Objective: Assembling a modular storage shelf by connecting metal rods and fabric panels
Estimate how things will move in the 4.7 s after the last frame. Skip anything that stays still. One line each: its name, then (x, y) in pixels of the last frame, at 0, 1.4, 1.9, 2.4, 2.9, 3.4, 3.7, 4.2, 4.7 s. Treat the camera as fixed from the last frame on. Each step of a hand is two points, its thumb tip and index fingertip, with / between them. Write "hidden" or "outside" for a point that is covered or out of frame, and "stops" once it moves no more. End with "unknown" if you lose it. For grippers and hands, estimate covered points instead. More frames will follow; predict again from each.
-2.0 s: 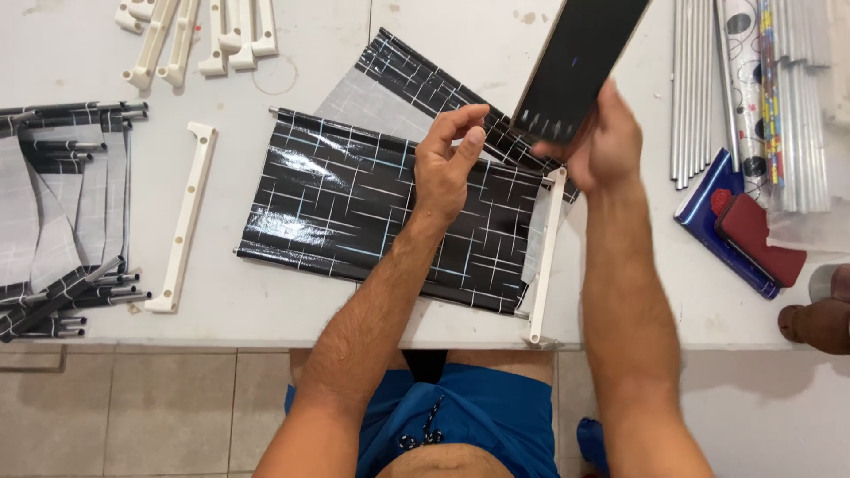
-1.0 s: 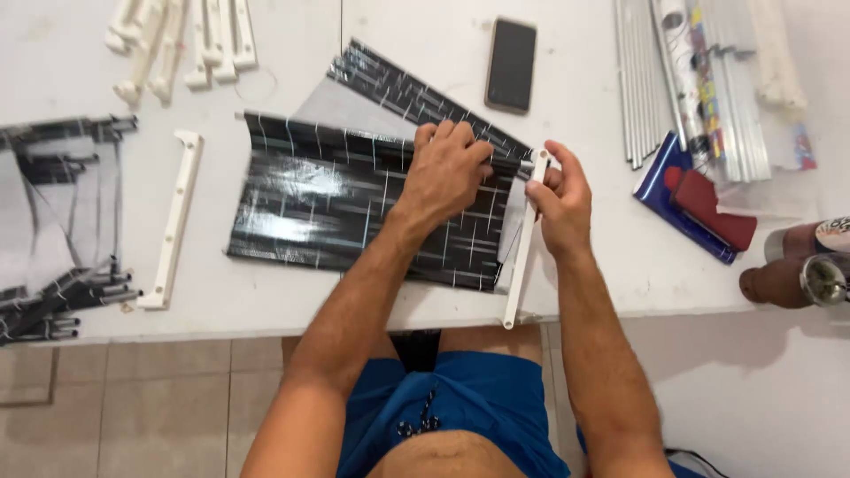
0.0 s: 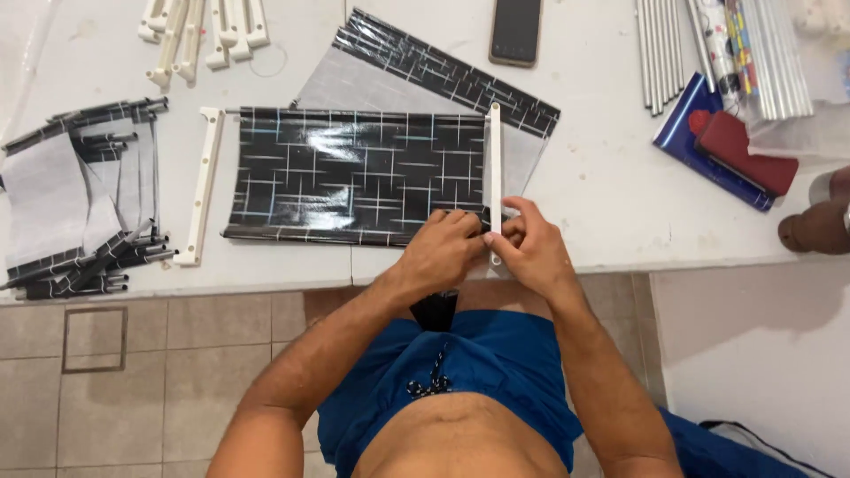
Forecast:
black patterned fabric panel with rods: (361, 177) (353, 182) (377, 178) (379, 168) (430, 90) (450, 95) (455, 88) (449, 155) (412, 176)
white plastic side bracket: (495, 183) (512, 188) (525, 179) (533, 198) (446, 218) (446, 218) (441, 220) (298, 232) (276, 172)
left hand: (481, 251)/(479, 248) (500, 255)/(492, 257) (506, 256)/(494, 261) (474, 276)/(468, 272) (377, 196)/(368, 197) (383, 204)/(379, 206) (381, 204)/(381, 206) (318, 128)/(331, 112) (365, 223)/(365, 238)
right hand: (488, 240)/(502, 204) (510, 214)/(501, 197) (517, 213)/(512, 194) (517, 237)/(516, 211) (521, 191)/(551, 147) (521, 183)/(527, 177) (522, 185)/(525, 180) (439, 267)/(439, 239) (554, 227)/(553, 215)

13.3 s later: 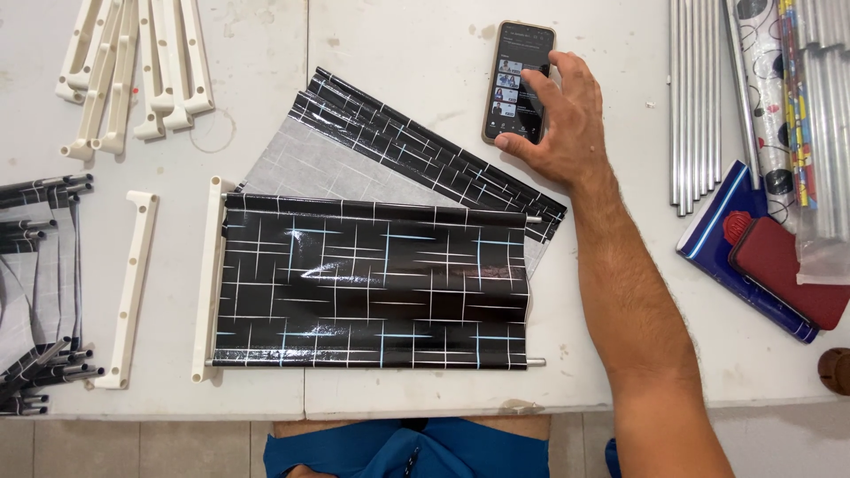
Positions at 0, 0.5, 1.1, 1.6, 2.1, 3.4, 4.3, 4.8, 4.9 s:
white plastic side bracket: (174, 53) (174, 53) (174, 53) hidden hidden (578, 304) (583, 297) (717, 232) (637, 250)
right hand: (496, 139)/(525, 75) (491, 141)/(511, 82) (575, 108)/(605, 55) (593, 252)/(595, 228) (548, 371)/(566, 358) (620, 291)/(646, 252) (616, 267)/(621, 231) (617, 259)/(610, 261) (634, 258)/(615, 257)

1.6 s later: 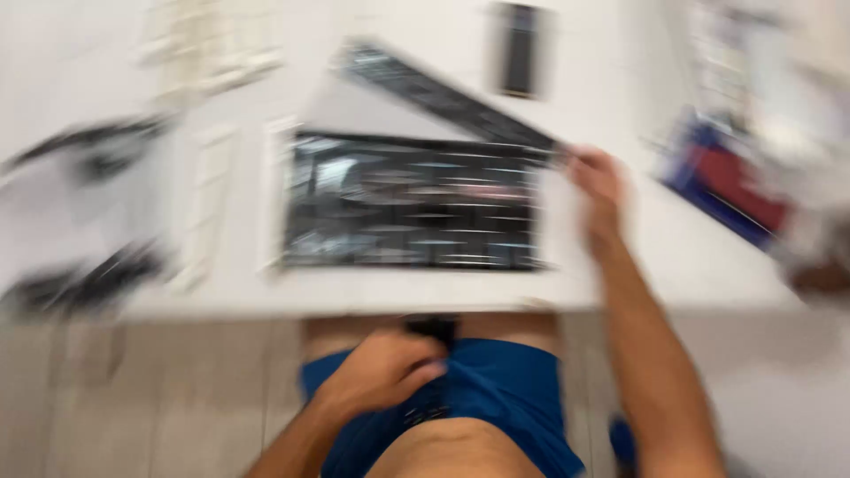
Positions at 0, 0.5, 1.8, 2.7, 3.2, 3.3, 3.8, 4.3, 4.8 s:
black patterned fabric panel with rods: (412, 202) (412, 202) (412, 202) (412, 202) (412, 202) (412, 202) (412, 202) (393, 223) (388, 226)
white plastic side bracket: hidden hidden (571, 235) (576, 229) (676, 162) (613, 182) (595, 222) (587, 199) (587, 215)
left hand: (441, 371)/(436, 368) (255, 109)/(258, 81) (533, 299)/(518, 286) (548, 181)/(554, 162) (461, 426)/(471, 416) (504, 422)/(513, 411) (463, 397)/(478, 388) (495, 183)/(494, 188) (521, 164)/(505, 173)
right hand: (575, 170)/(575, 154) (547, 273)/(561, 258) (599, 194)/(616, 167) (594, 180)/(595, 152) (595, 180)/(590, 185) (608, 177)/(593, 178) (584, 205)/(570, 223) (613, 186)/(584, 163) (586, 201)/(583, 182)

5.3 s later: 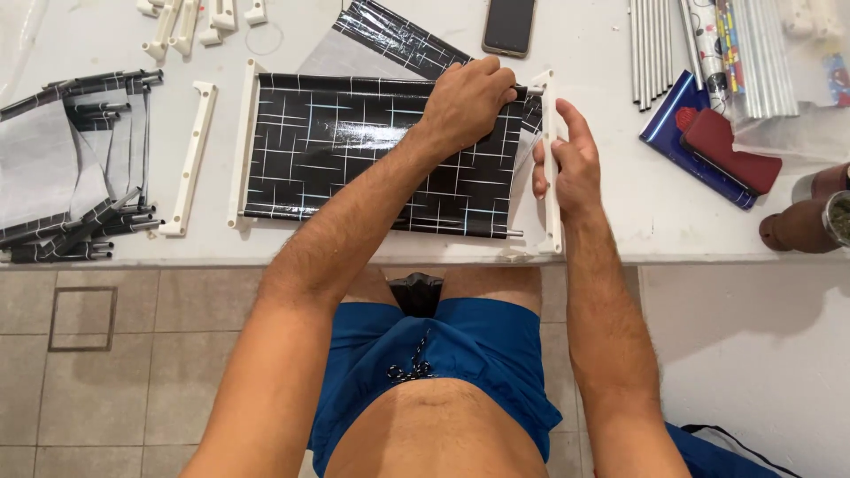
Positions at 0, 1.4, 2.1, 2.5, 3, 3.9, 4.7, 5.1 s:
black patterned fabric panel with rods: (381, 155) (376, 161) (379, 149) (374, 155) (364, 149) (370, 142) (402, 161) (407, 160)
white plastic side bracket: (243, 143) (243, 143) (243, 143) (243, 143) (243, 143) (243, 143) (248, 143) (194, 128)
white plastic side bracket: (550, 162) (514, 170) (518, 156) (517, 161) (515, 152) (520, 144) (561, 164) (601, 145)
left hand: (514, 89)/(500, 95) (492, 121)/(488, 115) (490, 224)/(507, 207) (503, 222)/(501, 221) (498, 214)/(496, 214) (504, 204)/(507, 197) (253, 189)/(239, 187) (202, 202)/(257, 238)
right hand: (555, 143)/(557, 101) (519, 164)/(552, 117) (549, 85)/(563, 80) (517, 209)/(536, 181) (525, 193)/(541, 178) (530, 186)/(549, 184) (543, 220)/(547, 199) (624, 198)/(585, 219)

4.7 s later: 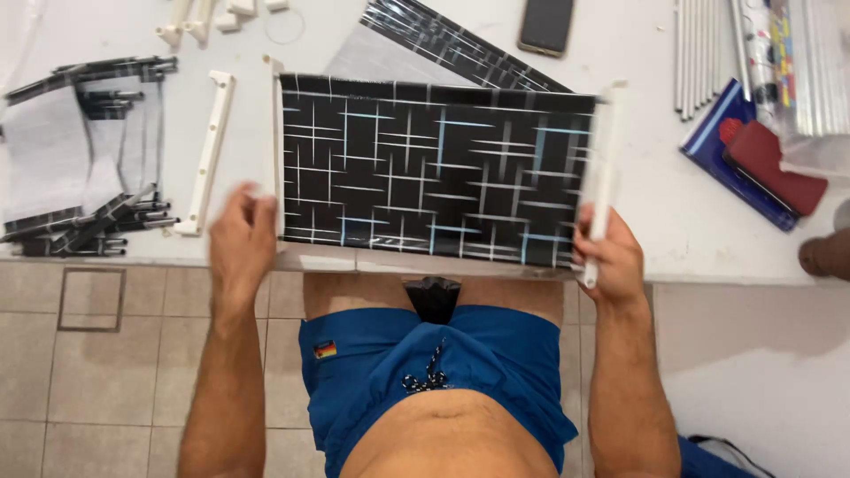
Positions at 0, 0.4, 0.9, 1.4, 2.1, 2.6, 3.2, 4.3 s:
black patterned fabric panel with rods: (432, 170) (441, 173) (438, 180) (503, 204) (167, 74) outside outside hidden
white plastic side bracket: (275, 153) (225, 133) (213, 140) (325, 185) (120, 196) (285, 21) outside hidden
white plastic side bracket: (604, 183) (665, 178) (664, 185) (657, 252) hidden hidden outside hidden
fabric panel with grey underside and black edges: (432, 53) (432, 53) (432, 53) (432, 53) (432, 53) (432, 53) (432, 53) (462, 113)
left hand: (275, 196)/(259, 190) (225, 214)/(279, 251) (234, 229)/(268, 267) (316, 256)/(329, 280) (163, 205)/(184, 207) (323, 17)/(332, 34) outside (351, 137)/(328, 108)
right hand: (578, 240)/(583, 217) (670, 224)/(624, 242) (659, 223)/(618, 247) (648, 276)/(659, 266) (568, 226)/(580, 210) (570, 227)/(581, 216) (564, 226)/(578, 216) (537, 228)/(567, 186)

